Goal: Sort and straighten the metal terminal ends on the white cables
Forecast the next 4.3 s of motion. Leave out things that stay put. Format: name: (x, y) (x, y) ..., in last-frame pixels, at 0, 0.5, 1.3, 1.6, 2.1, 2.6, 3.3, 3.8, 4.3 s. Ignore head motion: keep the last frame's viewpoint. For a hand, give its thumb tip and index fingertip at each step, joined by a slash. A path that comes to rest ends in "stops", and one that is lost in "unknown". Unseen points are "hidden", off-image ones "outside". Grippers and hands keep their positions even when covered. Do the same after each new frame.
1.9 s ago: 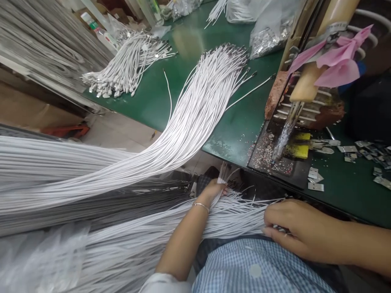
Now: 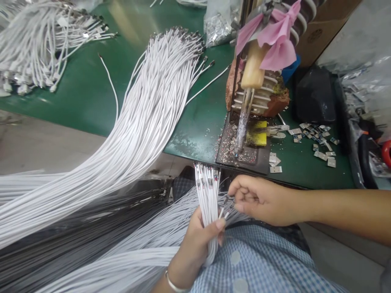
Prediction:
bundle of white cables with metal terminals: (209, 208) (190, 207) (203, 167) (203, 167) (202, 168) (202, 169) (202, 169) (201, 168) (199, 167)
left hand: (225, 219)/(218, 216) (209, 220)/(206, 219) (230, 176)/(219, 171) (230, 175)/(219, 170) (230, 175)/(219, 172) (229, 174)/(218, 171) (228, 174)/(217, 172) (229, 172)/(220, 175) (226, 169)/(219, 176)
right hand: (240, 209)/(233, 200) (254, 222)/(265, 236) (251, 175)/(249, 175) (250, 174)/(247, 175) (249, 176)/(247, 177) (251, 176)/(249, 177) (253, 175)/(255, 180) stops

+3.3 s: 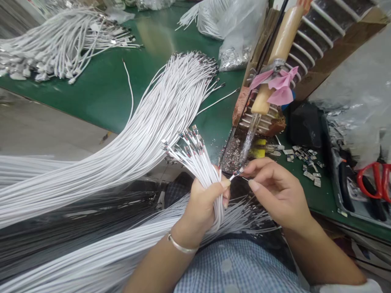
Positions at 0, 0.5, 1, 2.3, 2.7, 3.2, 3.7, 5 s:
bundle of white cables with metal terminals: (207, 173) (207, 172) (205, 171) (119, 216) (192, 184) (201, 193) (205, 200) (208, 170)
small metal connector: (241, 170) (240, 170) (239, 171) (298, 178) (285, 178) (285, 177) (238, 199) (241, 171)
left hand: (230, 181)/(220, 178) (231, 179)/(223, 180) (229, 176)/(222, 182) (186, 284)/(179, 268) (216, 188)/(210, 196) (228, 197)/(224, 201) (232, 208)/(229, 217) (233, 176)/(232, 183)
right hand: (252, 184)/(254, 188) (252, 182)/(254, 186) (250, 185)/(253, 186) (304, 184)/(306, 188) (289, 183)/(285, 180) (287, 183)/(286, 183) (245, 204)/(239, 205) (248, 183)/(249, 185)

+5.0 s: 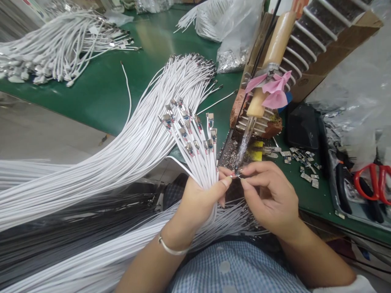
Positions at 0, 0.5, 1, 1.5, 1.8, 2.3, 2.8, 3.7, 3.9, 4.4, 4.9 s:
bundle of white cables with metal terminals: (205, 173) (205, 176) (204, 174) (205, 168) (204, 166) (204, 166) (205, 168) (206, 180) (206, 198) (200, 213) (201, 218)
small metal connector: (238, 173) (237, 178) (237, 176) (237, 173) (237, 172) (238, 172) (237, 173) (237, 185) (237, 201) (220, 144) (218, 148)
left hand: (230, 179)/(229, 185) (229, 185)/(229, 188) (230, 181)/(229, 184) (229, 176)/(229, 178) (228, 175)/(229, 176) (228, 175)/(229, 177) (228, 177)/(230, 177) (230, 190)/(229, 199) (231, 207)/(230, 214) (213, 222)/(218, 221) (219, 229)/(218, 226)
right hand: (245, 185)/(245, 188) (245, 192)/(244, 192) (245, 191)/(244, 192) (245, 185)/(245, 187) (244, 184)/(245, 185) (246, 181)/(246, 183) (245, 184)/(246, 186) (247, 199)/(248, 201) (251, 216)/(252, 219) (236, 223)/(235, 227) (219, 225)/(224, 227)

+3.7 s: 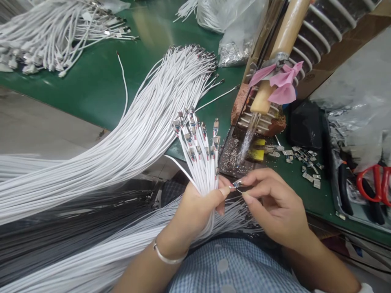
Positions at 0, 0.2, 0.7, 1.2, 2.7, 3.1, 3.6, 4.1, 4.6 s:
bundle of white cables with metal terminals: (205, 179) (205, 197) (198, 212) (199, 217) (189, 208) (198, 216) (199, 218) stops
small metal connector: (237, 184) (237, 201) (220, 141) (218, 146) hidden hidden hidden hidden hidden
left hand: (230, 189)/(228, 199) (231, 207)/(229, 214) (212, 222)/(216, 220) (218, 228)/(217, 225) (207, 210)/(205, 210) (219, 221)/(216, 220) (219, 225)/(216, 222) stops
right hand: (247, 199)/(248, 201) (251, 217)/(252, 220) (235, 222)/(234, 227) (218, 224)/(222, 226) (227, 247)/(234, 252) (214, 221)/(217, 209) (216, 198)/(219, 212) (214, 218)/(223, 215) (213, 210)/(226, 215)

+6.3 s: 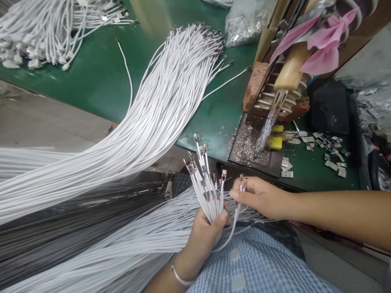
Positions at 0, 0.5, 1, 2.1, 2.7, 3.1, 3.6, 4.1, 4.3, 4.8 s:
bundle of white cables with metal terminals: (211, 206) (213, 210) (216, 212) (216, 211) (217, 211) (217, 207) (221, 211) (214, 207) stops
left hand: (227, 213)/(225, 206) (229, 215)/(225, 226) (231, 220)/(230, 222) (231, 219)/(230, 211) (233, 221)/(232, 215) (226, 215)/(228, 212) (233, 219)/(231, 206) (226, 214)/(224, 205) (225, 213)/(224, 204) (224, 213)/(223, 208)
right hand: (228, 194)/(239, 205) (226, 206)/(236, 203) (229, 204)/(237, 205) (230, 204)/(232, 203) (227, 207)/(235, 205) (227, 205)/(236, 203) (226, 201)/(237, 200) (226, 202)/(237, 202) (227, 207)/(241, 205) (232, 209)/(239, 205)

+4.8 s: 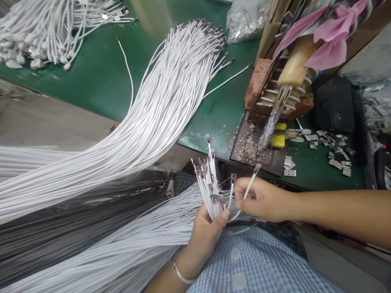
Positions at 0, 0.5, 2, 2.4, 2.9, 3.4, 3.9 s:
left hand: (226, 211)/(224, 207) (228, 211)/(224, 205) (232, 213)/(228, 209) (230, 213)/(232, 206) (228, 212)/(228, 209) (228, 211)/(227, 208) (236, 216)/(233, 204)
right hand: (234, 208)/(240, 204) (229, 203)/(243, 201) (232, 205)/(240, 208) (232, 203)/(238, 208) (230, 195)/(234, 199) (228, 197)/(242, 200) (232, 219)/(232, 209)

